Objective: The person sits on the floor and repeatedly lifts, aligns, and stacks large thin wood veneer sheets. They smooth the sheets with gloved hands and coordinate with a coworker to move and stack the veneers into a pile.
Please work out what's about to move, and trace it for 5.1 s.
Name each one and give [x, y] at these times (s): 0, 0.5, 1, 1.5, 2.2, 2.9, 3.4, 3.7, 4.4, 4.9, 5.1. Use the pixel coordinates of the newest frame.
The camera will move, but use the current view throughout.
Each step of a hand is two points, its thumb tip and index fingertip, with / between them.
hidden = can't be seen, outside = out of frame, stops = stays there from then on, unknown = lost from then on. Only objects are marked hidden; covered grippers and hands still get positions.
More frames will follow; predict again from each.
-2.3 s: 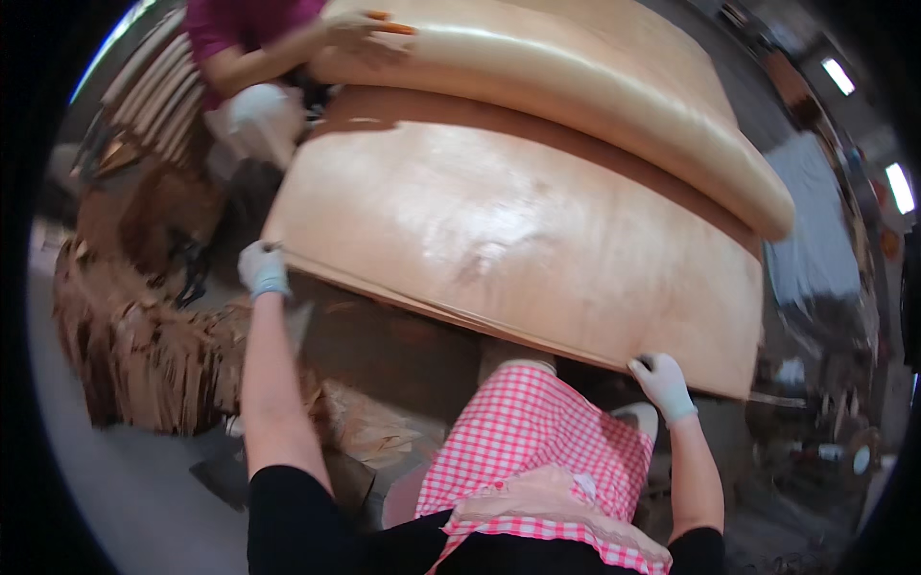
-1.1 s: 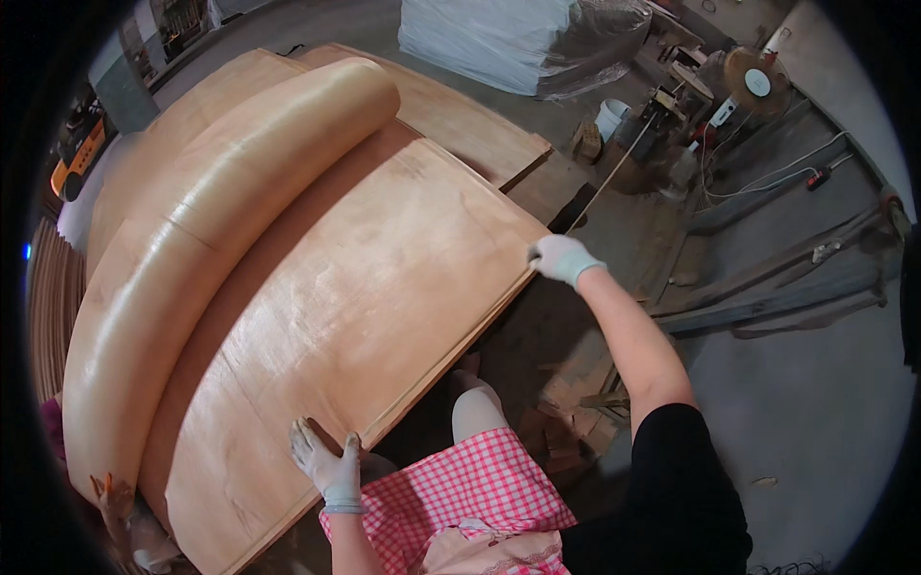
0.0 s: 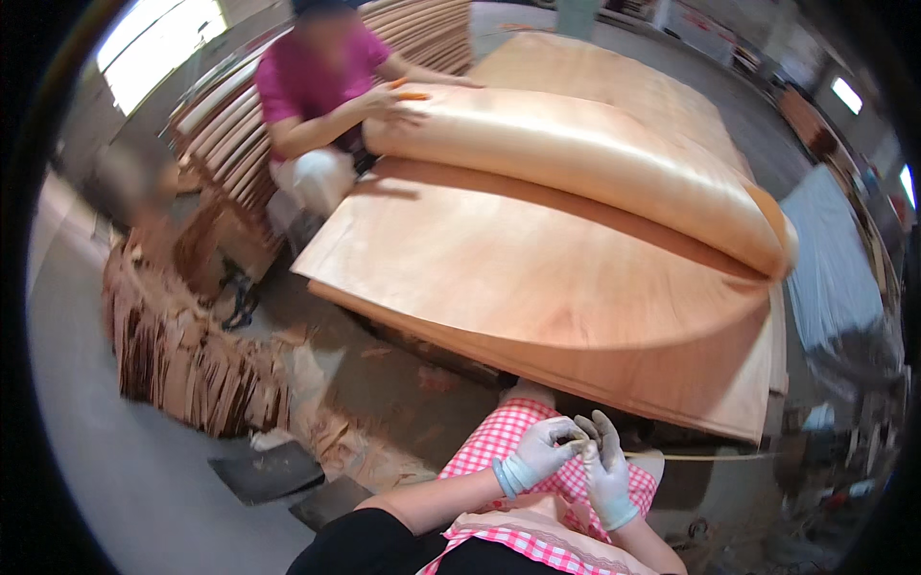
thin brown veneer tape strip: [676, 457] [480, 359] [497, 366] [627, 407] [654, 414] [706, 448] [513, 396] [479, 366] [471, 355] [558, 385] [622, 403]
left hand: [580, 446]/[582, 441] [326, 289]/[323, 289] [297, 281]/[294, 278] [610, 390]/[610, 350] [603, 397]/[607, 356] [589, 433]/[588, 428] [392, 346]/[386, 347] [352, 306]/[349, 309] [327, 290]/[322, 288] [392, 282]/[370, 260] [607, 390]/[610, 344]
right hand: [584, 445]/[589, 419] [683, 419]/[682, 423] [653, 409]/[666, 411] [645, 411]/[655, 413] [748, 443]/[751, 444] [611, 443]/[618, 421] [654, 445]/[657, 444] [635, 426]/[640, 431] [612, 394]/[615, 398] [635, 407]/[649, 410] [629, 404]/[640, 408]

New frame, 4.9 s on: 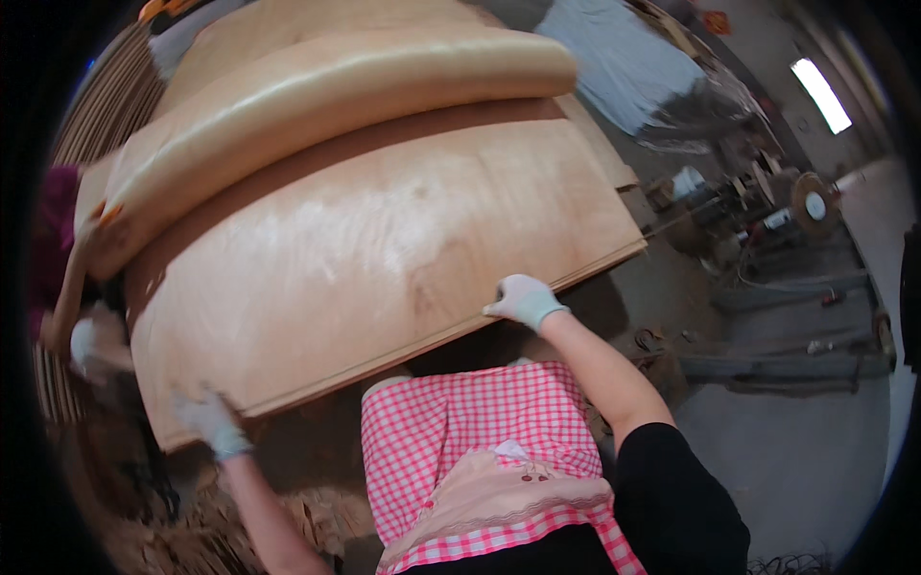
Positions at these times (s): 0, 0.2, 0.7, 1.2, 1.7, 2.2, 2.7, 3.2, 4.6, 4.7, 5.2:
thin brown veneer tape strip: [396, 354] [469, 318] [516, 298] [662, 248] [596, 322] [418, 382] [295, 385] [290, 396] [515, 300] [511, 302] [615, 294]
left hand: [202, 387]/[174, 386] [445, 318]/[412, 278] [439, 327]/[409, 282] [447, 320]/[424, 292] [489, 391]/[481, 380] [365, 389]/[365, 389] [167, 426]/[169, 433] [171, 433]/[168, 441] [444, 328]/[407, 279] [442, 329]/[407, 281] [528, 364]/[522, 342]
right hand: [486, 312]/[503, 302] [478, 313]/[493, 306] [621, 253]/[618, 250] [606, 265]/[606, 262] [485, 396]/[480, 388] [459, 378]/[453, 369] [517, 295]/[525, 294] [491, 309]/[500, 306] [624, 251]/[625, 248] [623, 251]/[624, 249] [521, 357]/[516, 344]

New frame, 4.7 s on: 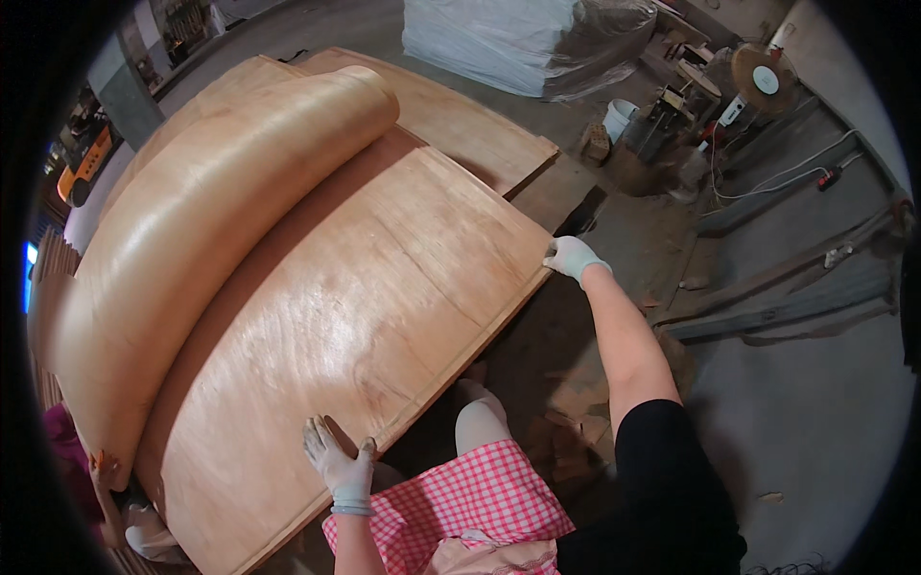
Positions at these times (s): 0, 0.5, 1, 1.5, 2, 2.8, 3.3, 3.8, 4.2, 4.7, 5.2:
thin brown veneer tape strip: [424, 391] [507, 373] [309, 529] [308, 544] [279, 535] [318, 494] [388, 425] [418, 392] [537, 303] [314, 523] [317, 543]
left hand: [367, 444]/[313, 417] [432, 481]/[413, 466] [253, 567]/[255, 571] outside [221, 566]/[227, 573] [220, 571]/outside [358, 443]/[301, 425] [351, 452]/[295, 432] [389, 465]/[367, 455] [263, 548]/[264, 553] outside
right hand: [548, 260]/[552, 253] [425, 473]/[418, 459] [425, 459]/[425, 449] [450, 406]/[458, 405] [374, 439]/[389, 435] [408, 411]/[425, 394] [406, 404]/[411, 396] [549, 258]/[554, 254] [444, 409]/[441, 395] [398, 481]/[398, 471] [482, 400]/[486, 394]

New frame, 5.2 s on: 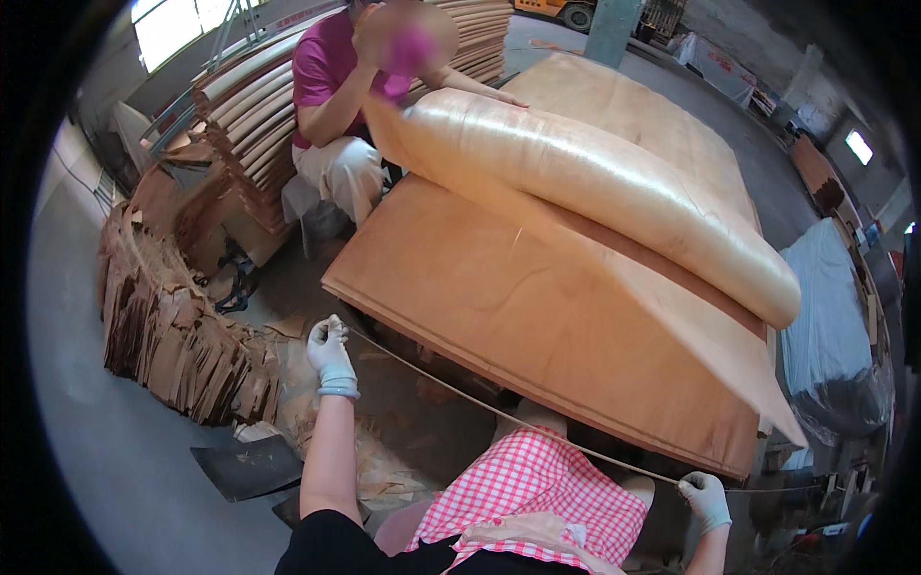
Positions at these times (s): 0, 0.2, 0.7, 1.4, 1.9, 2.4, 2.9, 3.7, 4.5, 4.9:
thin brown veneer tape strip: [511, 418] [508, 416] [488, 376] [506, 382] [618, 430] [659, 447] [734, 482] [526, 420] [475, 363] [513, 384]
left hand: [334, 315]/[333, 319] [332, 315]/[331, 318] [338, 294]/[332, 298] [320, 277]/[289, 270] [603, 415]/[606, 372] [599, 420]/[606, 372] [637, 455]/[639, 437] [395, 351]/[389, 350] [340, 282]/[331, 284] [326, 284]/[303, 276]
right hand: [682, 487]/[681, 487] [683, 486]/[682, 488] [677, 456]/[676, 459] [650, 439]/[656, 440] [636, 438]/[641, 440] [730, 473]/[731, 472] [699, 466]/[698, 465] [656, 475]/[656, 474] [637, 431]/[641, 438] [647, 438]/[653, 444]

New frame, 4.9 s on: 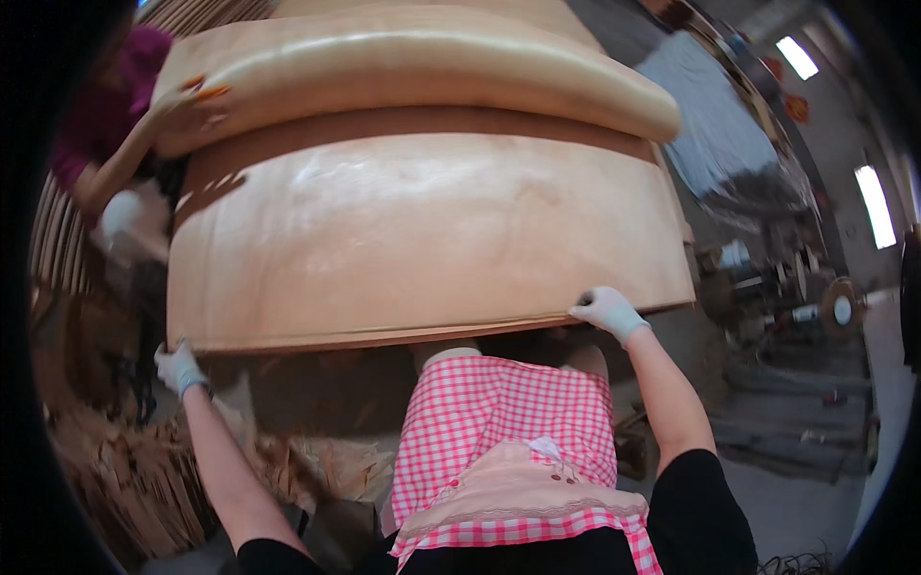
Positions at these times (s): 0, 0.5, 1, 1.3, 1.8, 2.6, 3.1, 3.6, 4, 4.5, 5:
thin brown veneer tape strip: [396, 328] [535, 318] [591, 313] [579, 317] [671, 348] [417, 343] [360, 332] [457, 325] [554, 316] [582, 315] [676, 333]
left hand: [183, 338]/[163, 346] [516, 314]/[494, 267] [504, 315]/[487, 267] [509, 316]/[493, 270] [584, 380]/[584, 359] [256, 340]/[251, 340] [193, 329]/[191, 326] [250, 300]/[214, 288] [530, 314]/[517, 270] [516, 318]/[507, 272] [607, 366]/[606, 345]
right hand: [572, 312]/[581, 312] [557, 320]/[564, 317] [679, 304]/[678, 301] [688, 308]/[689, 311] [587, 378]/[586, 369] [611, 329]/[609, 328] [560, 322]/[569, 320] [567, 318]/[577, 315] [575, 316]/[574, 313] [680, 303]/[681, 302] [608, 358]/[607, 345]

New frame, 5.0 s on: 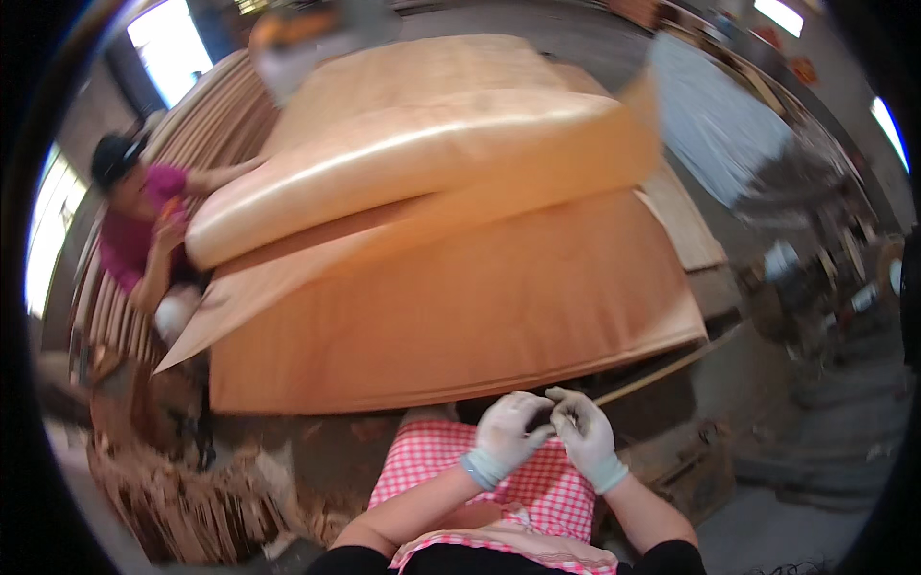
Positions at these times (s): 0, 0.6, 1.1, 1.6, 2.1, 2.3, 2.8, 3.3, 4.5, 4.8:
thin brown veneer tape strip: [640, 381] [373, 408] [366, 401] [517, 382] [570, 369] [567, 371] [632, 395] [417, 430] [368, 398] [410, 397]
left hand: [553, 426]/[548, 405] [256, 408]/[253, 409] [233, 400]/[233, 397] [487, 375]/[458, 334] [487, 381]/[459, 334] [494, 379]/[469, 332] [523, 436]/[523, 425] [324, 425]/[317, 425] [240, 398]/[240, 397] [235, 392]/[217, 396]
right hand: [556, 417]/[554, 404] [581, 380]/[583, 378] [559, 369]/[572, 365] [545, 377]/[560, 371] [689, 337]/[691, 335] [713, 339]/[716, 343] [515, 440]/[516, 416] [554, 427]/[559, 422] [542, 374]/[558, 372] [545, 381]/[564, 378]

